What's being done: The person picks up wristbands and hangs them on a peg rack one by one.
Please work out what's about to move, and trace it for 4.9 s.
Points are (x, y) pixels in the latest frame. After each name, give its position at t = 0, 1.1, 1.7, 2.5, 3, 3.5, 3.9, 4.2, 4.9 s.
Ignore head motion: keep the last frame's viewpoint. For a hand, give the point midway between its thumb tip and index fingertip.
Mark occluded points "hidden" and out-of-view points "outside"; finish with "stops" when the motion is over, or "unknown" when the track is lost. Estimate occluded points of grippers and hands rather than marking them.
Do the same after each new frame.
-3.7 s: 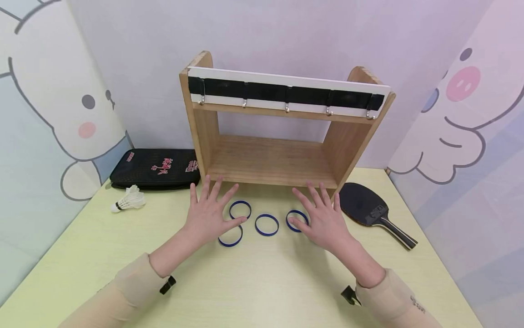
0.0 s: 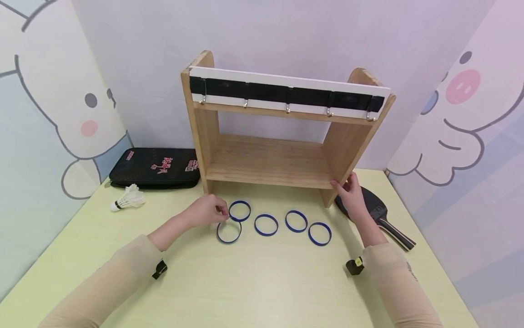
blue wristband: (229, 231) (218, 165) (204, 113) stops
left hand: (225, 221) (210, 153) (191, 95) (195, 111) (221, 166) (232, 206) (233, 220) (233, 222) (238, 217)

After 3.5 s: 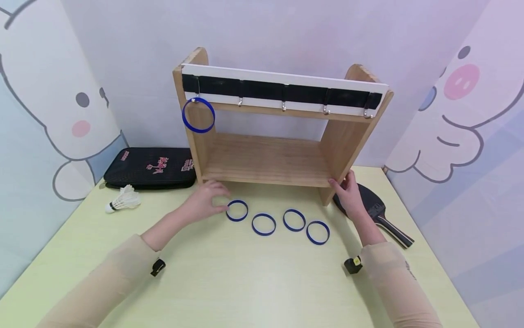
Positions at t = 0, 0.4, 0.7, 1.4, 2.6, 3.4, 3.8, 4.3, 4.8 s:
blue wristband: (237, 210) (237, 210) (237, 210) (239, 208) (248, 186) (242, 119) (238, 115) (241, 118) (241, 118)
left hand: (229, 206) (230, 220) (230, 222) (235, 217) (240, 181) (226, 117) (222, 114) (221, 125) (237, 159)

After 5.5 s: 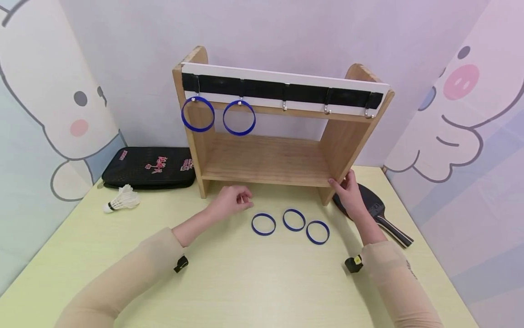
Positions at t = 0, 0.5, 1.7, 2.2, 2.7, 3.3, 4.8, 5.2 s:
blue wristband: (263, 224) (263, 224) (260, 227) (262, 216) (264, 206) (274, 180) (279, 123) (280, 122)
left hand: (252, 204) (257, 219) (259, 218) (260, 210) (260, 200) (264, 170) (263, 127) (270, 144)

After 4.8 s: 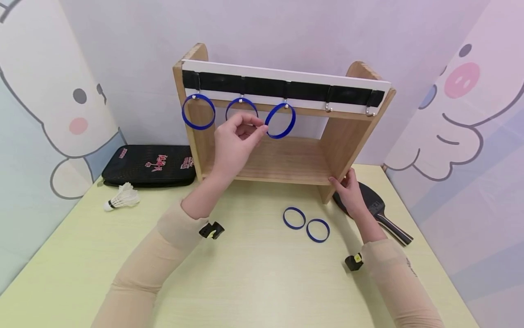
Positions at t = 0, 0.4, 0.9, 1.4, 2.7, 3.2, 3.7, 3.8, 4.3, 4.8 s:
blue wristband: (294, 218) (294, 218) (294, 218) (294, 218) (294, 218) (292, 215) (288, 216) (288, 217) (289, 217) (298, 204)
left hand: (264, 125) (271, 142) (282, 181) (285, 207) (285, 224) (284, 220) (286, 219) (286, 218) (291, 217) (297, 201)

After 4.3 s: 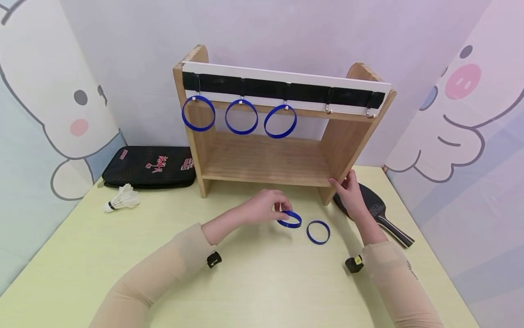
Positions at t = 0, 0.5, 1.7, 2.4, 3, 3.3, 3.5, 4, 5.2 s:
blue wristband: (289, 219) (298, 206) (325, 127) stops
left hand: (291, 219) (297, 203) (311, 128) (315, 126) (309, 137) (309, 152) (310, 165) (311, 195) (313, 229)

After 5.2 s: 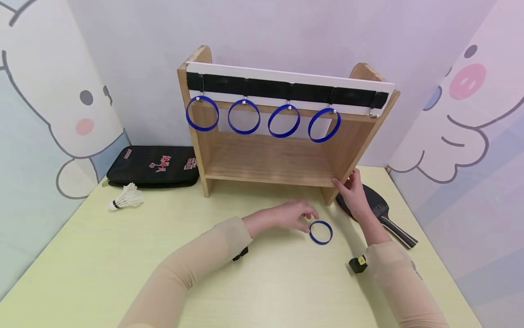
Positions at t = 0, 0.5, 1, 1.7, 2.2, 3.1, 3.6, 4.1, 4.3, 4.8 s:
blue wristband: (321, 232) (321, 232) (320, 233) (316, 231) (314, 229) (326, 214) (339, 184) (351, 150) (356, 138) (368, 123)
left hand: (315, 229) (312, 233) (313, 235) (310, 231) (312, 229) (328, 213) (334, 178) (341, 149) (345, 140) (358, 127)

